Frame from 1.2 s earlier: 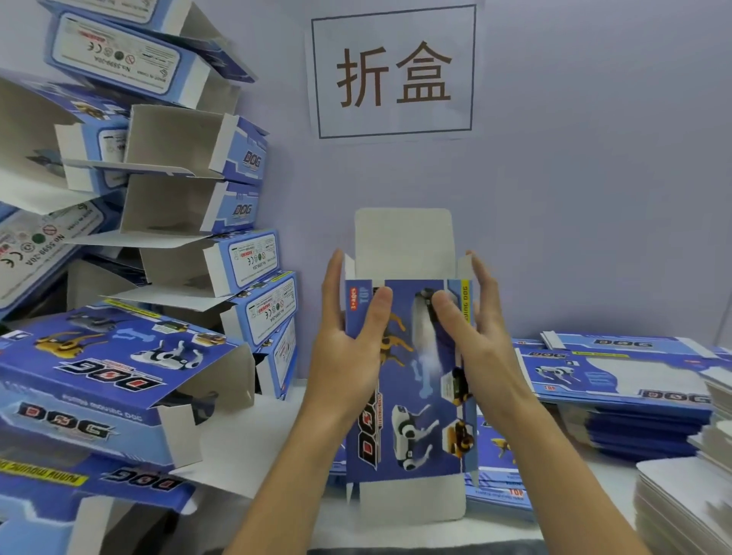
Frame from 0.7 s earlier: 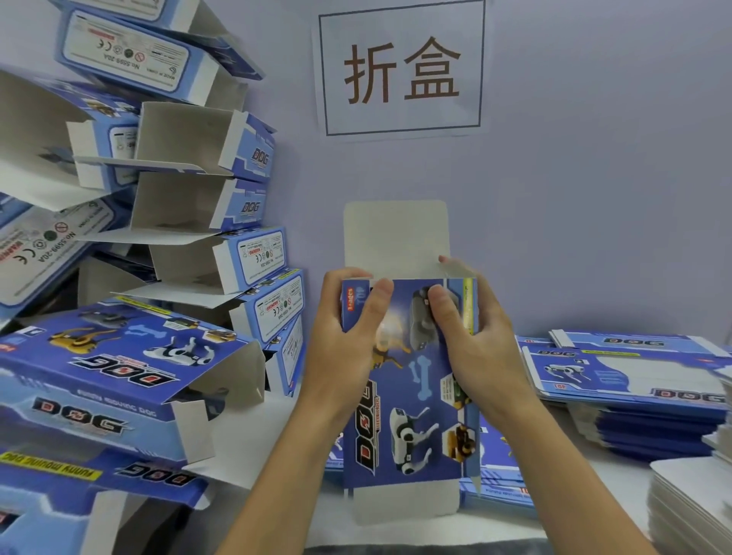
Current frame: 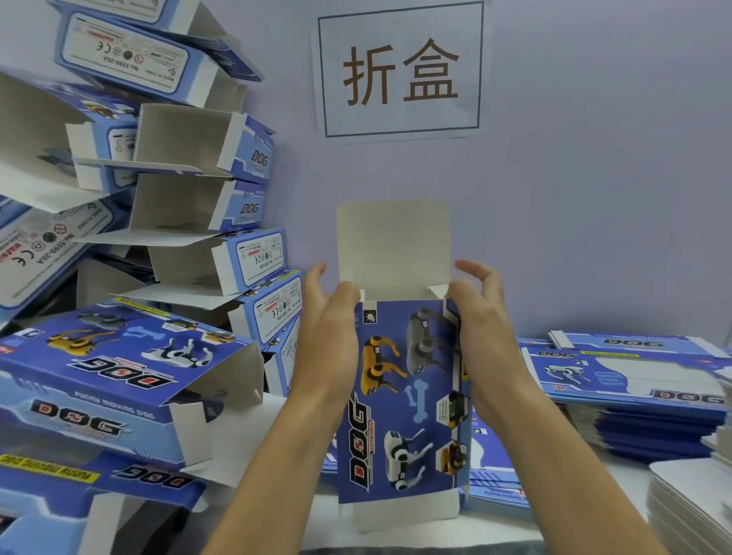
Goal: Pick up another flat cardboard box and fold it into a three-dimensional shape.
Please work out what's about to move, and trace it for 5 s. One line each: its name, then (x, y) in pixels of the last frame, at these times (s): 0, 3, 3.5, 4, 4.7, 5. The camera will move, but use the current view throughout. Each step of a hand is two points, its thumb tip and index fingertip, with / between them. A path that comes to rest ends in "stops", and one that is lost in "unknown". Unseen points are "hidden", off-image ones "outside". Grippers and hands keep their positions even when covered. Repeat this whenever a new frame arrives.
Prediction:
blue robot dog cardboard box: (403, 398) (358, 482) (373, 468) (397, 379) (408, 351) (397, 387)
right hand: (446, 291)/(439, 265) (406, 332)/(399, 328) (421, 311)/(402, 310) (436, 295)/(436, 271) (451, 254)/(434, 236) (431, 288)/(423, 279)

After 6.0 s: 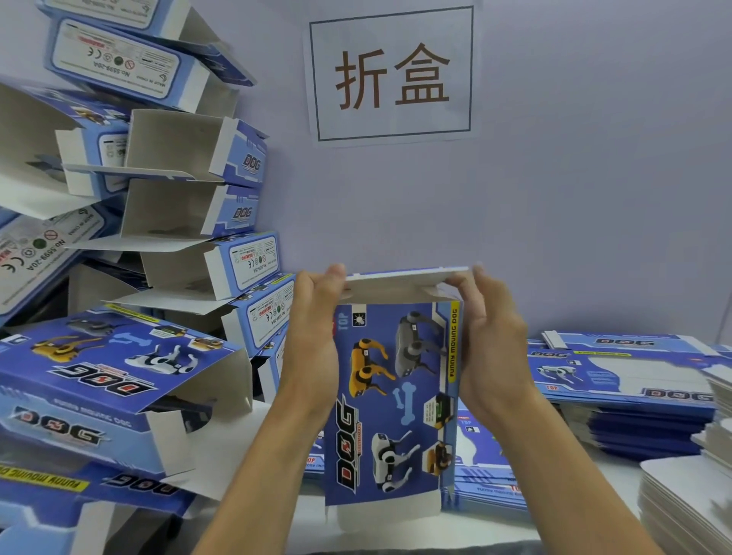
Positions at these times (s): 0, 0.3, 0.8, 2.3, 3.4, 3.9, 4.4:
blue robot dog cardboard box: (392, 400) (388, 398) (388, 392) (381, 393) stops
left hand: (345, 271)/(356, 280) (342, 291)/(354, 274) (352, 274)/(357, 272) (355, 289)/(355, 283) (364, 293)/(346, 275) (363, 303)/(355, 288) (365, 317)/(357, 291)
right hand: (461, 273)/(416, 283) (435, 300)/(416, 284) (426, 289)/(420, 273) (425, 296)/(413, 282) (422, 297)/(406, 281) (425, 294)/(418, 274) (428, 293)/(418, 297)

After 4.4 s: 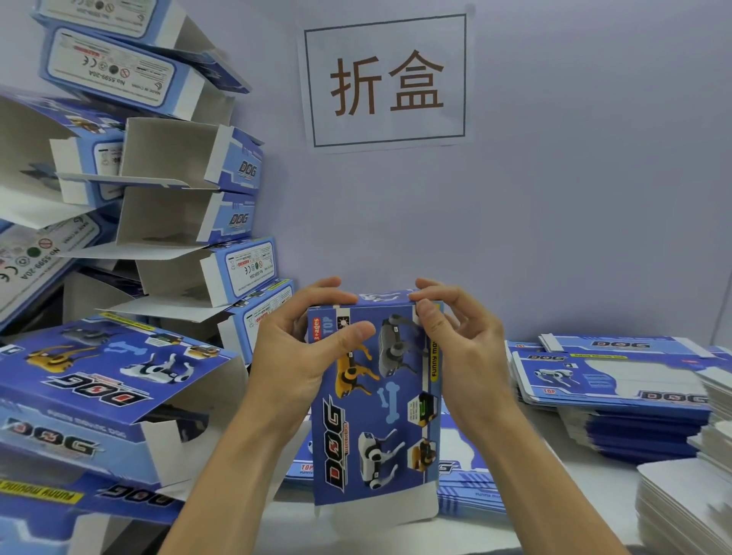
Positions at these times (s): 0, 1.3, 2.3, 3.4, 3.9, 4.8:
blue robot dog cardboard box: (377, 398) (393, 272) (383, 417) (378, 420) (391, 438) (375, 445)
left hand: (361, 323)/(352, 298) (326, 291)/(301, 290) (345, 303)/(330, 298) (345, 301)/(350, 332) (331, 338)/(322, 304) (310, 343)/(330, 335)
right hand: (423, 299)/(413, 302) (417, 284)/(397, 297) (383, 337)/(402, 299) (393, 331)/(395, 315) (410, 331)/(412, 314) (409, 343)/(400, 329)

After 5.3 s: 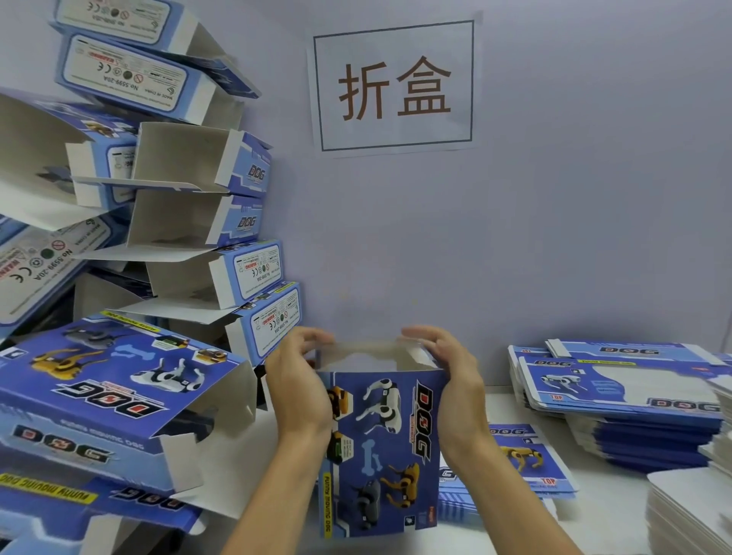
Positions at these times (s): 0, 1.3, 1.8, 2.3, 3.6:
blue robot dog cardboard box: (381, 449) (443, 481) (428, 505) (421, 464) (378, 274)
left hand: (298, 334)/(328, 334) (370, 355)/(377, 376) (362, 349)/(371, 343) (373, 339)/(379, 340) (236, 281)/(287, 274)
right hand: (434, 343)/(399, 334) (429, 356)/(413, 343) (413, 361)/(404, 341) (462, 342)/(457, 327) (473, 335)/(470, 326)

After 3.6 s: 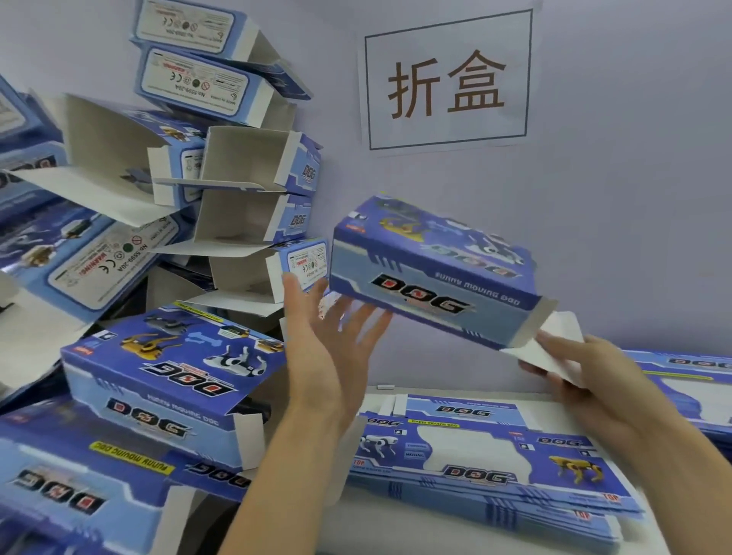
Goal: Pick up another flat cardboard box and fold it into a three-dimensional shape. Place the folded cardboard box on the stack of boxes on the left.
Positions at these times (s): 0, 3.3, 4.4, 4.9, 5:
blue robot dog cardboard box: (435, 272) (141, 320) stops
blue robot dog cardboard box: (486, 449) (486, 449) (478, 436) (485, 404) (482, 397)
left hand: (298, 276)/(341, 270) (412, 378)/(422, 382) (429, 486)/(434, 437) (444, 408)/(452, 394) (449, 400)/(465, 372)
right hand: (529, 338)/(526, 329) (365, 299)/(359, 261) (445, 469)/(445, 434) (473, 416)/(467, 404) (492, 399)/(480, 387)

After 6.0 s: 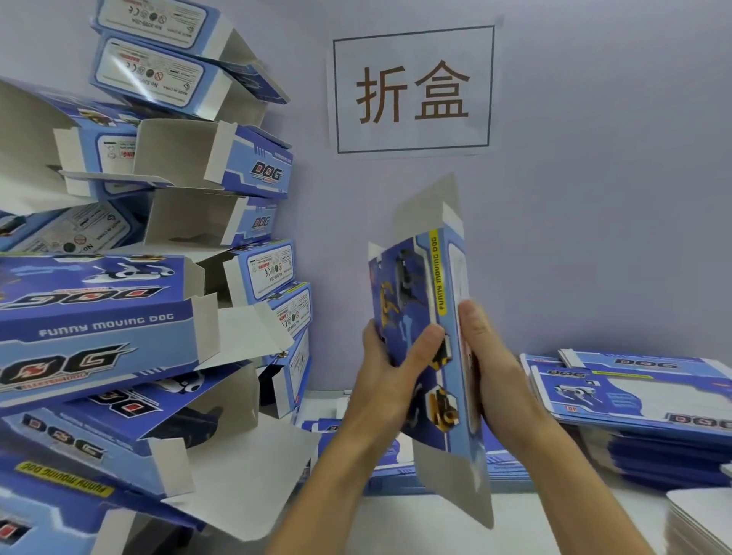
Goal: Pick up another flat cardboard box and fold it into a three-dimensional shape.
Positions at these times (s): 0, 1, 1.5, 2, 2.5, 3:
blue robot dog cardboard box: (429, 341) (436, 375) (419, 411) (410, 411) (423, 417) (411, 417)
left hand: (448, 327)/(417, 314) (419, 324)/(370, 266) (411, 302)/(357, 266) (379, 276)/(379, 314) (384, 312)/(399, 294) (341, 287)/(371, 299)
right hand: (463, 308)/(427, 302) (460, 310)/(461, 278) (462, 298)/(474, 281) (450, 289)/(429, 296) (480, 316)/(467, 298) (475, 302)/(444, 297)

